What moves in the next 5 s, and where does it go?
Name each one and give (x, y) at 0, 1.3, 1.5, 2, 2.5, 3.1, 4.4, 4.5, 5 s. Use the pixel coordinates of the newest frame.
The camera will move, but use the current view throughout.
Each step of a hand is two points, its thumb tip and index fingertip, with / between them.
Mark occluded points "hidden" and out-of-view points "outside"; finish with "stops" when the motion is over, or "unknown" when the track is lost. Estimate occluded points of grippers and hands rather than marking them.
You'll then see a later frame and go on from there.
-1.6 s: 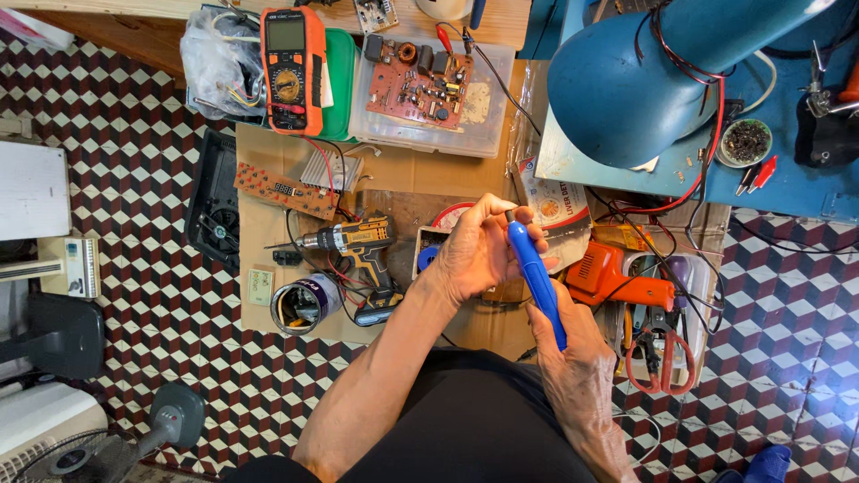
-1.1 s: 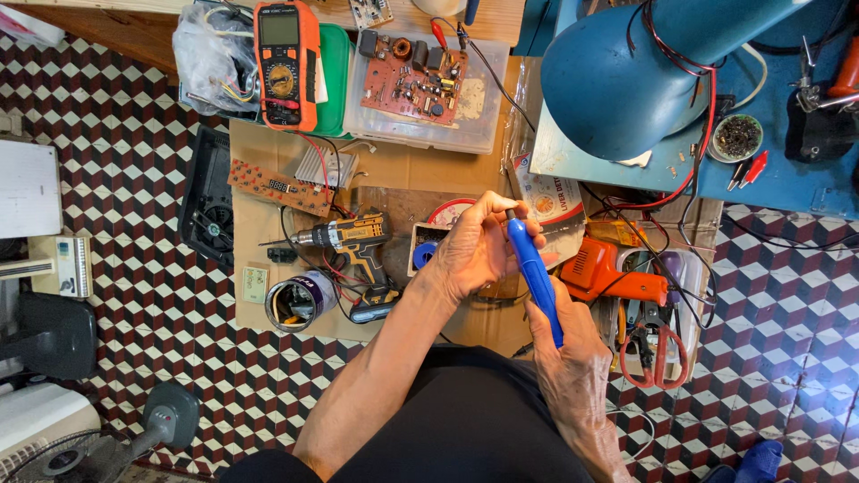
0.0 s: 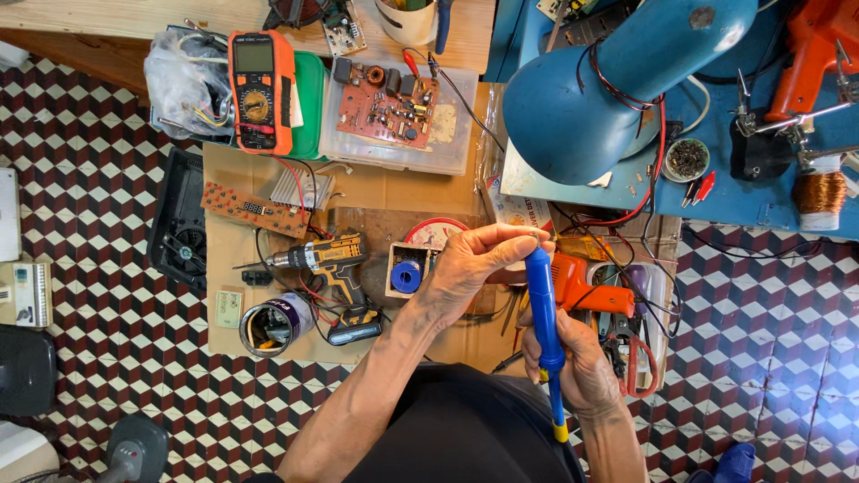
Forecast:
blue desoldering pump with yellow cap: (548, 335) (483, 297) (473, 323) (449, 371) (419, 357) (480, 432) (487, 421) (491, 414) (502, 320)
left hand: (523, 244)/(542, 233) (455, 235)/(465, 224) (413, 216)/(442, 209) (417, 237)/(439, 244) (403, 251)/(425, 261) (475, 461)/(498, 445) (500, 441)/(517, 418) (502, 432)/(515, 406) (527, 293)/(529, 269)
right hand: (567, 312)/(527, 321) (515, 385)/(512, 354) (506, 430)/(517, 400) (506, 464)/(477, 399) (429, 400)/(418, 385) (465, 416)/(480, 389) (480, 398)/(495, 386) (481, 390)/(500, 382) (480, 332)/(492, 311)

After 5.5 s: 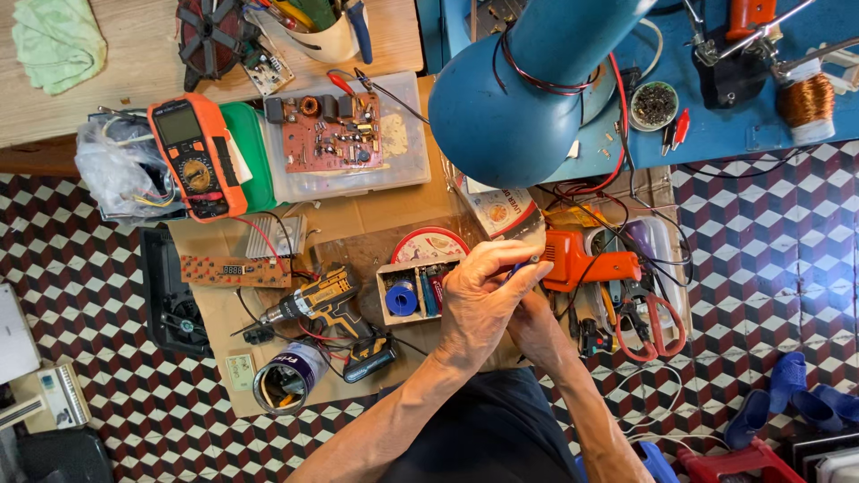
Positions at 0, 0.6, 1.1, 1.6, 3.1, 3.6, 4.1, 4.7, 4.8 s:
blue desoldering pump with yellow cap: (518, 274) (510, 286) (514, 301) (498, 304) (512, 344) (511, 349) (508, 328) (452, 326) (432, 325)
left hand: (543, 272)/(535, 250) (546, 283)/(541, 260) (457, 220)/(482, 213) (438, 216)/(457, 214) (448, 221)/(476, 227) (462, 233)/(476, 220) (512, 291)/(527, 269) (383, 266)/(388, 245) (347, 262)/(356, 241)
right hand: (497, 307)/(488, 289) (506, 307)/(500, 291) (503, 327)/(522, 274) (492, 331)/(504, 274) (518, 314)/(482, 310) (512, 317)/(485, 306) (525, 326)/(507, 310) (508, 377)/(501, 347) (506, 403)/(502, 370)

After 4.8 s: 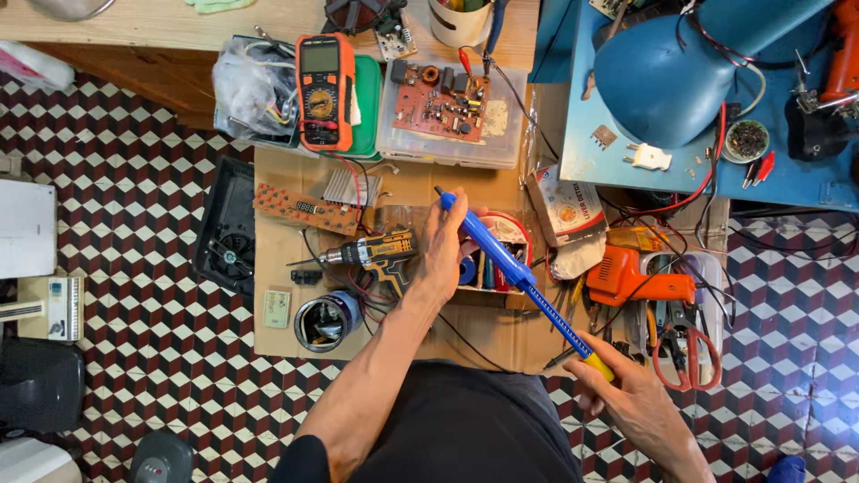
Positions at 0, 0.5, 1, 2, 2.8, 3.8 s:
blue desoldering pump with yellow cap: (518, 276) (509, 302) (480, 327) (382, 310) (427, 293) (432, 297)
white and red cardboard box lid: (566, 205) (566, 205) (566, 205) (566, 205) (577, 221) (478, 260)
left hand: (463, 200)/(464, 191) (465, 263)/(476, 249) (461, 325)/(457, 304) (408, 304)/(407, 292) (444, 281)/(438, 276) (451, 281)/(453, 275)
right hand: (574, 359)/(567, 336) (541, 383)/(549, 351) (594, 414)/(614, 366) (526, 278)/(523, 270) (565, 258)/(597, 219) (508, 297)/(480, 241)

